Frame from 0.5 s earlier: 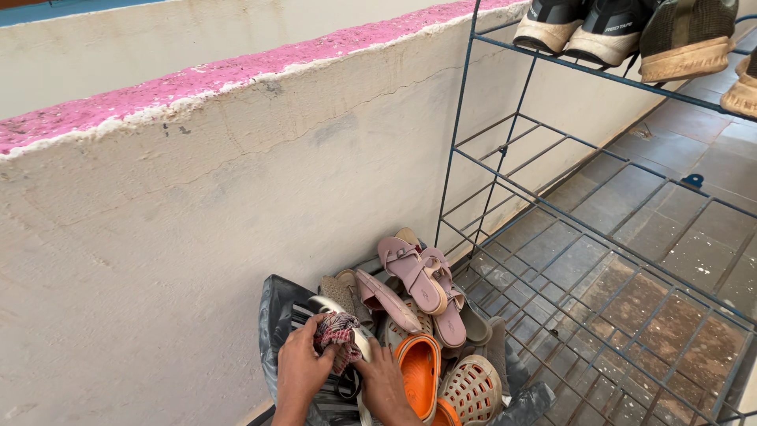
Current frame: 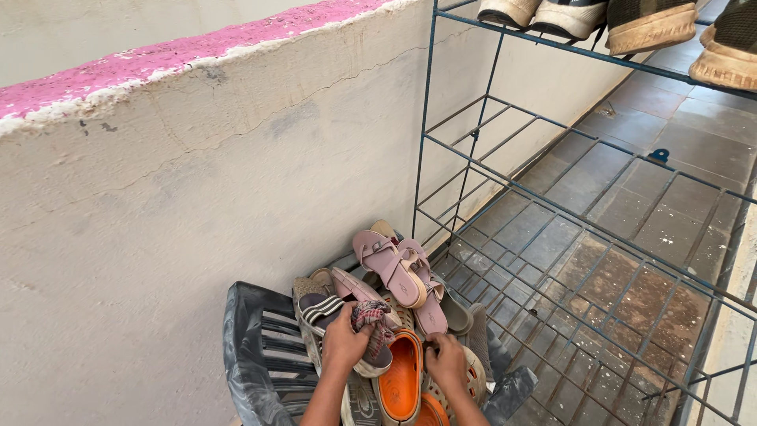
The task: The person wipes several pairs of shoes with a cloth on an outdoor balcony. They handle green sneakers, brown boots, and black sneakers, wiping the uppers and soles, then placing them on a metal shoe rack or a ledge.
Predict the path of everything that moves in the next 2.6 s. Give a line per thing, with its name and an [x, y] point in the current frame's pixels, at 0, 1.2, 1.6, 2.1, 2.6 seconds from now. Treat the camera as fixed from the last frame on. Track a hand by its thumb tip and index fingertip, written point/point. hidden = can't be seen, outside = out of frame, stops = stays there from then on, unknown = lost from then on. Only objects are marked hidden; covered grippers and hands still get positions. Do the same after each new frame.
red checkered cloth: [371, 319] [429, 309] [401, 279] [379, 312] [352, 355]
grey mesh slip-on shoe: [478, 335] [473, 321] [486, 315] [456, 250] [361, 252]
left hand: [372, 324]/[357, 301] [424, 315]/[417, 289] [402, 289]/[392, 269] [435, 316]/[402, 277] [357, 313]/[318, 292]
right hand: [429, 349]/[429, 338] [465, 333]/[459, 341] [476, 329]/[482, 329] [453, 260]/[458, 249] [408, 295]/[408, 281]

